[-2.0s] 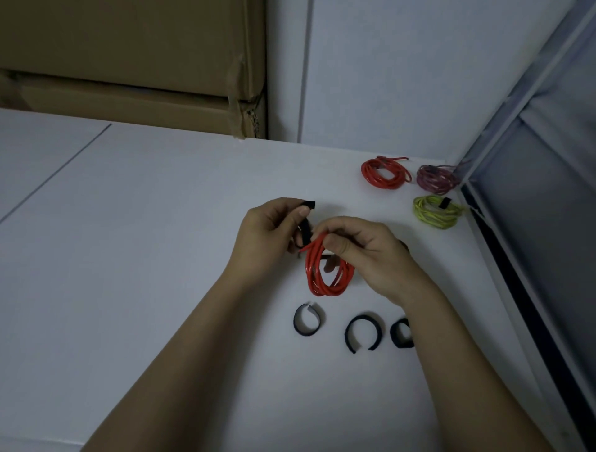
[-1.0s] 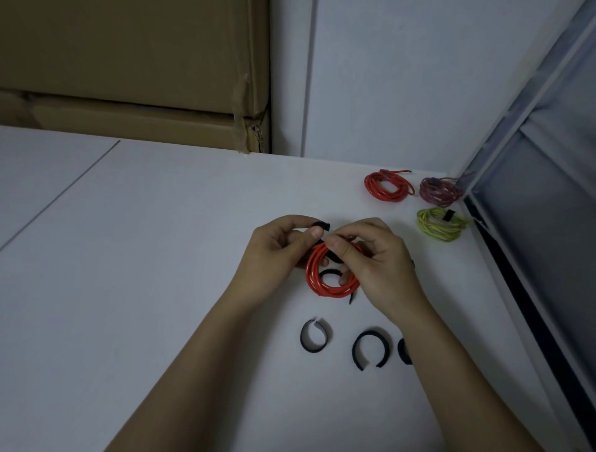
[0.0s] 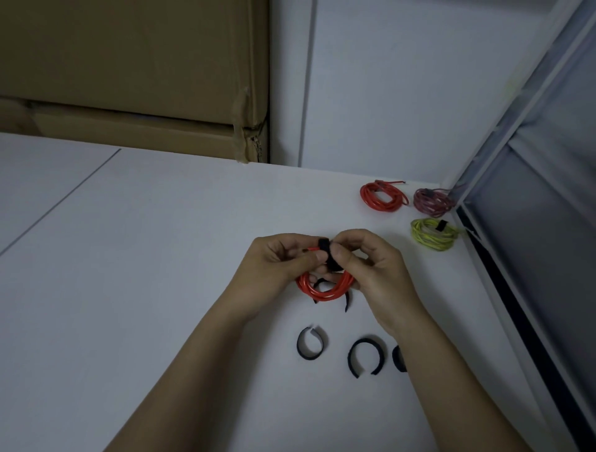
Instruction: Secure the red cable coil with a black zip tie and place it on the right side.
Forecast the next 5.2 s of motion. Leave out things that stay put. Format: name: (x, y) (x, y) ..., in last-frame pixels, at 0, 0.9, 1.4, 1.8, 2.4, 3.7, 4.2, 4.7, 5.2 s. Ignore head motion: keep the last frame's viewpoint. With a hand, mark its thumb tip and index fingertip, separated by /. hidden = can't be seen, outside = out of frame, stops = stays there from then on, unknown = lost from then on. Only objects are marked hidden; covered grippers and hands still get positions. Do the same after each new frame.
red cable coil: (325, 275) (313, 264) (336, 280) (331, 274) (329, 271) (329, 271) (348, 231) (384, 230) (380, 232)
black strap tie: (328, 253) (319, 250) (344, 254) (341, 256) (344, 256) (332, 246) (348, 207) (383, 218) hidden
left hand: (320, 256)/(330, 243) (313, 245)/(324, 236) (334, 258)/(355, 247) (330, 257)/(328, 235) (331, 251)/(344, 240) (327, 252)/(338, 238) (345, 206)/(349, 203) (381, 217)/(371, 221) (299, 182)/(286, 166)
right hand: (333, 248)/(330, 246) (326, 253)/(324, 258) (346, 230)/(341, 234) (337, 236)/(337, 236) (342, 240)/(334, 238) (338, 234)/(330, 249) (403, 232)/(396, 234) (454, 231)/(442, 230) (392, 203)/(379, 197)

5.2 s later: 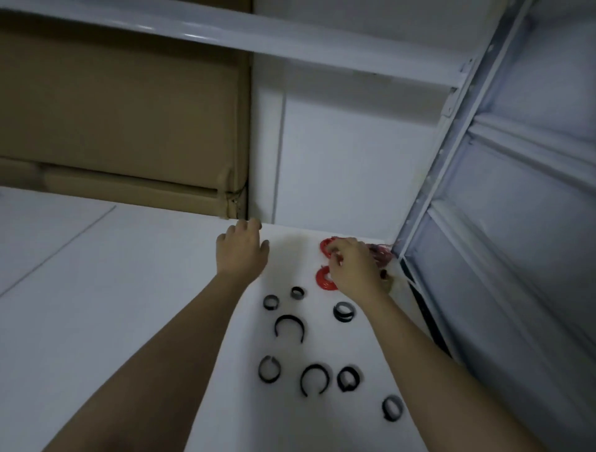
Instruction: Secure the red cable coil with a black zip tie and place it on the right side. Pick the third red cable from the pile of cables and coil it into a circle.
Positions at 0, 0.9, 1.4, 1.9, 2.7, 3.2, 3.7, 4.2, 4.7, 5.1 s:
left hand: (266, 237)/(257, 224) outside outside outside outside outside outside outside outside outside
right hand: (336, 255)/(328, 250) outside outside outside outside outside outside outside outside outside

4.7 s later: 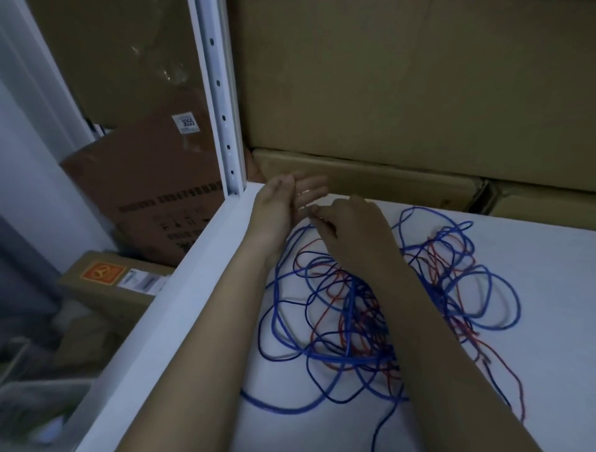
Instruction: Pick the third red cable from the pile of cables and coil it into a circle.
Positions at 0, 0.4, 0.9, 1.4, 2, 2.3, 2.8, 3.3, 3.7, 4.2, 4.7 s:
thin red cable: (304, 206) (313, 206) (347, 206) (306, 193) (362, 206) (335, 195) (309, 181) (349, 210) (358, 198) (444, 103) outside
left hand: (288, 177)/(307, 172) (312, 172)/(327, 161) (347, 193)/(347, 219) (287, 162)/(313, 155) (357, 185)/(362, 211) (329, 165)/(349, 175) (302, 161)/(317, 145) (346, 193)/(363, 215) (343, 174)/(352, 196) (429, 69)/(458, 86) outside
right hand: (313, 210)/(312, 212) (323, 202)/(311, 200) (363, 179)/(356, 175) (323, 217)/(313, 212) (371, 170)/(360, 169) (362, 186)/(349, 191) (321, 226)/(310, 226) (359, 191)/(361, 194) (405, 212)/(388, 220) outside/(575, 84) outside

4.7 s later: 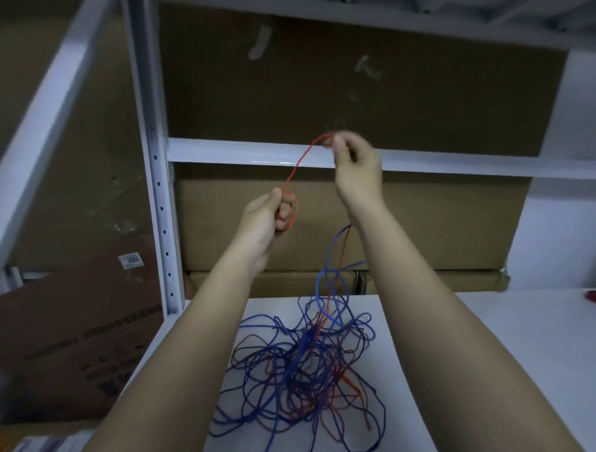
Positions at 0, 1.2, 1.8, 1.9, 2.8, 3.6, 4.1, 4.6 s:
thin red cable: (292, 200) (281, 319) (289, 317) (295, 318) (307, 173) (309, 227) (255, 243) (257, 250)
left hand: (279, 189)/(294, 200) (270, 297)/(275, 322) (301, 316)/(280, 329) (308, 314)/(288, 330) (300, 161)/(305, 183) (302, 209)/(308, 232) (244, 221)/(259, 239) (245, 231)/(257, 251)
right hand: (336, 139)/(323, 142) (295, 307)/(288, 315) (331, 316)/(322, 316) (343, 305)/(339, 306) (328, 166)/(332, 199) (313, 224)/(326, 226) (322, 296)/(312, 281) (341, 224)/(338, 222)

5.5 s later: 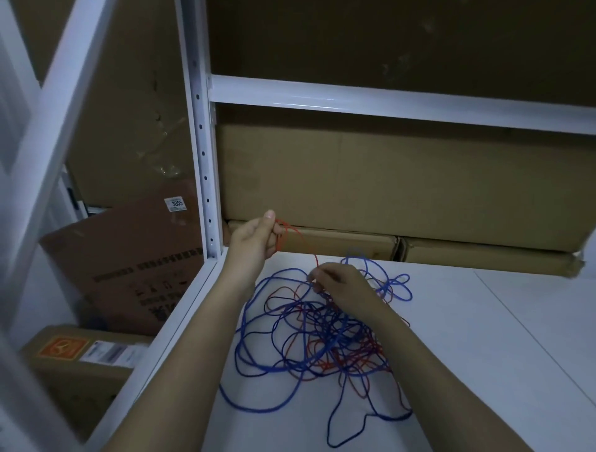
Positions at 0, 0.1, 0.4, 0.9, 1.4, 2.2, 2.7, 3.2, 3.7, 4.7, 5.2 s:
thin red cable: (281, 234) (274, 232) (276, 235) (272, 249) (307, 273) (263, 241) (273, 275) (245, 224) (273, 222) (269, 245) (288, 277)
left hand: (271, 212)/(279, 234) (262, 208)/(270, 230) (261, 204)/(270, 226) (270, 242)/(286, 247) (295, 262)/(304, 281) (269, 241)/(277, 244) (275, 252)/(269, 279) (228, 197)/(237, 220) (264, 198)/(271, 224) (263, 232)/(285, 248) (288, 255)/(288, 282)
right hand: (313, 268)/(307, 279) (319, 264)/(311, 275) (326, 223)/(318, 231) (291, 300)/(291, 305) (311, 249)/(315, 257) (284, 292)/(277, 296) (319, 276)/(315, 269) (350, 254)/(346, 260) (319, 246)/(303, 220) (295, 305)/(281, 288) (321, 255)/(314, 255)

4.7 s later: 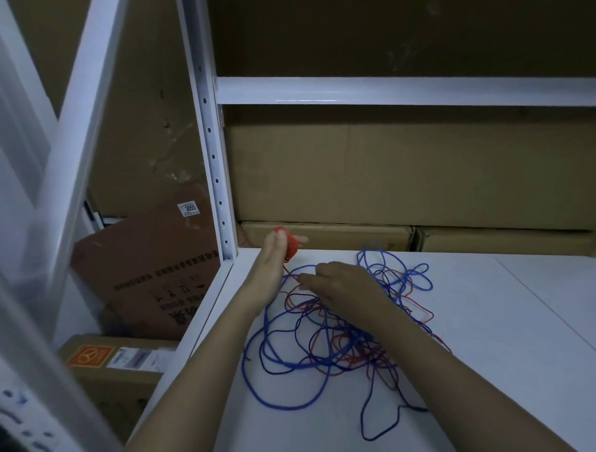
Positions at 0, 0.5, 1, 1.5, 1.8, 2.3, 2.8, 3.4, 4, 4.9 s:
thin red cable: (288, 242) (309, 273) (286, 238) (300, 270) (306, 282) (279, 252) (299, 289) (279, 258) (295, 287) (311, 278)
left hand: (282, 230)/(304, 244) (308, 251)/(311, 278) (286, 233)/(298, 224) (311, 263)/(303, 281) (309, 267)/(300, 291) (278, 246)/(292, 237) (295, 267)/(299, 292) (268, 241)/(285, 257) (290, 256)/(310, 287) (299, 267)/(307, 272)
right hand: (317, 300)/(302, 285) (341, 249)/(333, 250) (299, 273)/(293, 275) (318, 264)/(314, 272) (323, 260)/(315, 262) (304, 286)/(291, 276) (317, 293)/(314, 290) (314, 272)/(308, 277) (301, 268)/(304, 268) (314, 254)/(317, 263)

